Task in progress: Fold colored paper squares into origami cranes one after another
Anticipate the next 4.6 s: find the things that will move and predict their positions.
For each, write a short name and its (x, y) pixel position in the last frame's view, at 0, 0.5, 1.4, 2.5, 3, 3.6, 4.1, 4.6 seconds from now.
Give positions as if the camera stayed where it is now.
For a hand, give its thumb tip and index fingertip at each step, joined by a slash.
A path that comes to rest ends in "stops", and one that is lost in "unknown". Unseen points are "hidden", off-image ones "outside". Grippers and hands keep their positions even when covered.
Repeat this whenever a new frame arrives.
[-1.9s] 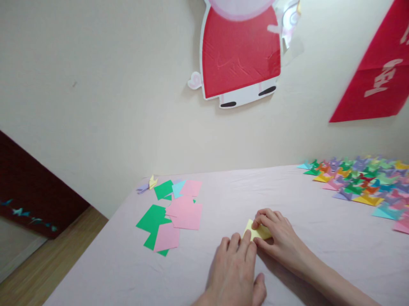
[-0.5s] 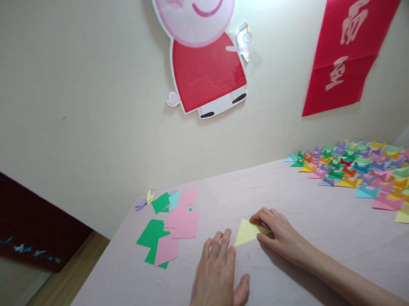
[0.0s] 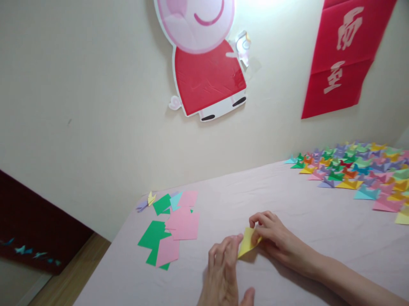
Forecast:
left hand: (241, 284)/(237, 241) outside/(249, 246) (267, 303)/(246, 247) (267, 294)/(252, 247) (267, 293)/(252, 247) (266, 289)/(252, 247) (266, 290)/(251, 247) (266, 292)/(251, 252)
right hand: (264, 241)/(255, 247) (263, 233)/(256, 242) (253, 233)/(258, 241) (252, 230)/(252, 235) (252, 229)/(253, 235) (251, 229)/(251, 234) (256, 240)/(250, 235) (278, 239)/(259, 226)

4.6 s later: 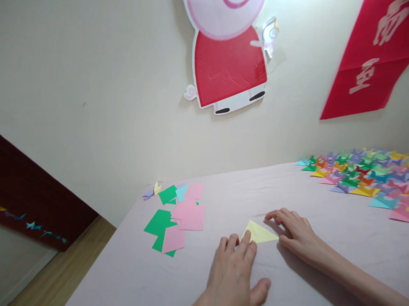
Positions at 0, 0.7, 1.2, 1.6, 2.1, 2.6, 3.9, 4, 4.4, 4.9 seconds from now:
pale yellow origami paper: (258, 234) (257, 232) (256, 233) (255, 234) (254, 239) (265, 242) (256, 234) stops
left hand: (273, 287)/(258, 248) (249, 241)/(246, 226) (249, 244)/(245, 227) (236, 249)/(241, 227) (239, 258)/(247, 232) (271, 281)/(259, 240) (257, 257)/(261, 243) (257, 257)/(263, 244) (258, 258)/(262, 244) (273, 273)/(261, 240)
right hand: (287, 239)/(266, 224) (275, 239)/(265, 232) (277, 238)/(265, 231) (277, 239)/(264, 231) (273, 245)/(258, 232) (271, 235)/(270, 244) (256, 221)/(260, 229) stops

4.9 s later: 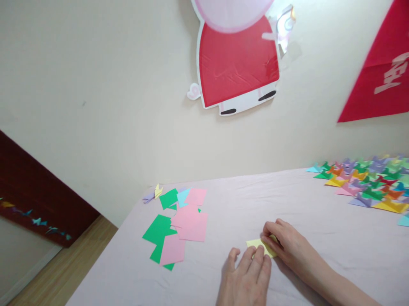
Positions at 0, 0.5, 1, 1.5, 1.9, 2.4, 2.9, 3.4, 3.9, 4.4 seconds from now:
left hand: (284, 298)/(269, 257) outside/(268, 258) outside/(256, 264) (249, 253)/(241, 223) (255, 259)/(270, 250) (251, 266)/(261, 267) outside/(277, 263) (264, 281)/(270, 260) outside/(271, 259) outside/(271, 259)
right hand: (264, 234)/(267, 243) (265, 250)/(260, 243) (283, 257)/(261, 237) (292, 258)/(267, 228) (271, 263)/(271, 269) (278, 264)/(266, 260) (268, 246)/(269, 253) (263, 242)/(265, 251) (263, 239)/(265, 248) (265, 240)/(267, 248)

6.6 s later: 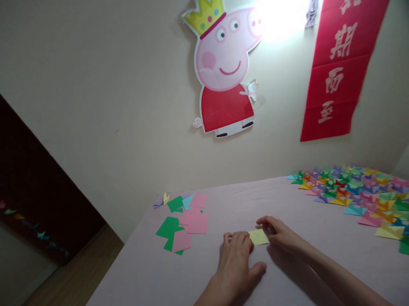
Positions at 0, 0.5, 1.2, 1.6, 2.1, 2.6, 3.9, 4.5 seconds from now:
pale yellow origami paper: (257, 237) (253, 238) (254, 238) (253, 239) (250, 239) (254, 234) (238, 208) (238, 204)
left hand: (266, 266)/(257, 252) (248, 245)/(245, 236) (241, 250)/(243, 235) (243, 248)/(244, 235) (241, 248)/(241, 237) (254, 249)/(252, 228) (238, 208)/(228, 197) (236, 211)/(237, 204)
right hand: (271, 238)/(257, 226) (263, 239)/(255, 232) (260, 245)/(253, 231) (257, 243)/(253, 233) (253, 239)/(254, 239) (261, 231)/(253, 233) (243, 203)/(241, 197) (244, 206)/(240, 207)

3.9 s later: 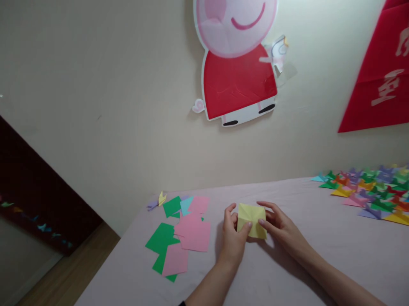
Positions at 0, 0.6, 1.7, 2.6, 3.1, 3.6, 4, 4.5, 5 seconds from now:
left hand: (251, 221)/(237, 204) (248, 225)/(249, 214) (251, 222)/(240, 208) (259, 228)/(244, 208) (252, 221)/(250, 215) (255, 225)/(250, 215) (251, 221)/(247, 218) (249, 218)/(250, 221) (248, 218)/(248, 222)
right hand: (259, 217)/(254, 204) (259, 219)/(254, 219) (261, 219)/(254, 218) (260, 221)/(256, 223) (259, 221)/(254, 223) (259, 220)/(255, 223) (256, 223)/(254, 225) (258, 222)/(257, 223) (255, 224)/(256, 226)

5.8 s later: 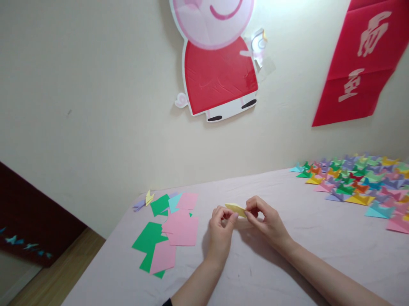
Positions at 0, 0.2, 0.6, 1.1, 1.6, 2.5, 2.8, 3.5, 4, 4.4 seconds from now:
pale yellow origami paper: (236, 210) (238, 206) (242, 211) (242, 211) (242, 218) (237, 215) (240, 220) (246, 225) stops
left hand: (235, 213)/(234, 218) (238, 214)/(239, 219) (234, 214)/(237, 220) (237, 214)/(239, 219) (237, 215)/(239, 220) (239, 216)/(239, 220) (243, 219)/(243, 225) (253, 249)/(252, 228) (255, 257)/(251, 230) (255, 260)/(249, 231)
right hand: (246, 210)/(249, 216) (243, 216)/(244, 221) (244, 214)/(238, 208) (240, 216)/(239, 214) (242, 213)/(246, 217) (240, 213)/(243, 217) (239, 214)/(242, 219) (247, 213)/(244, 214) (253, 224)/(243, 213) (254, 226)/(252, 230)

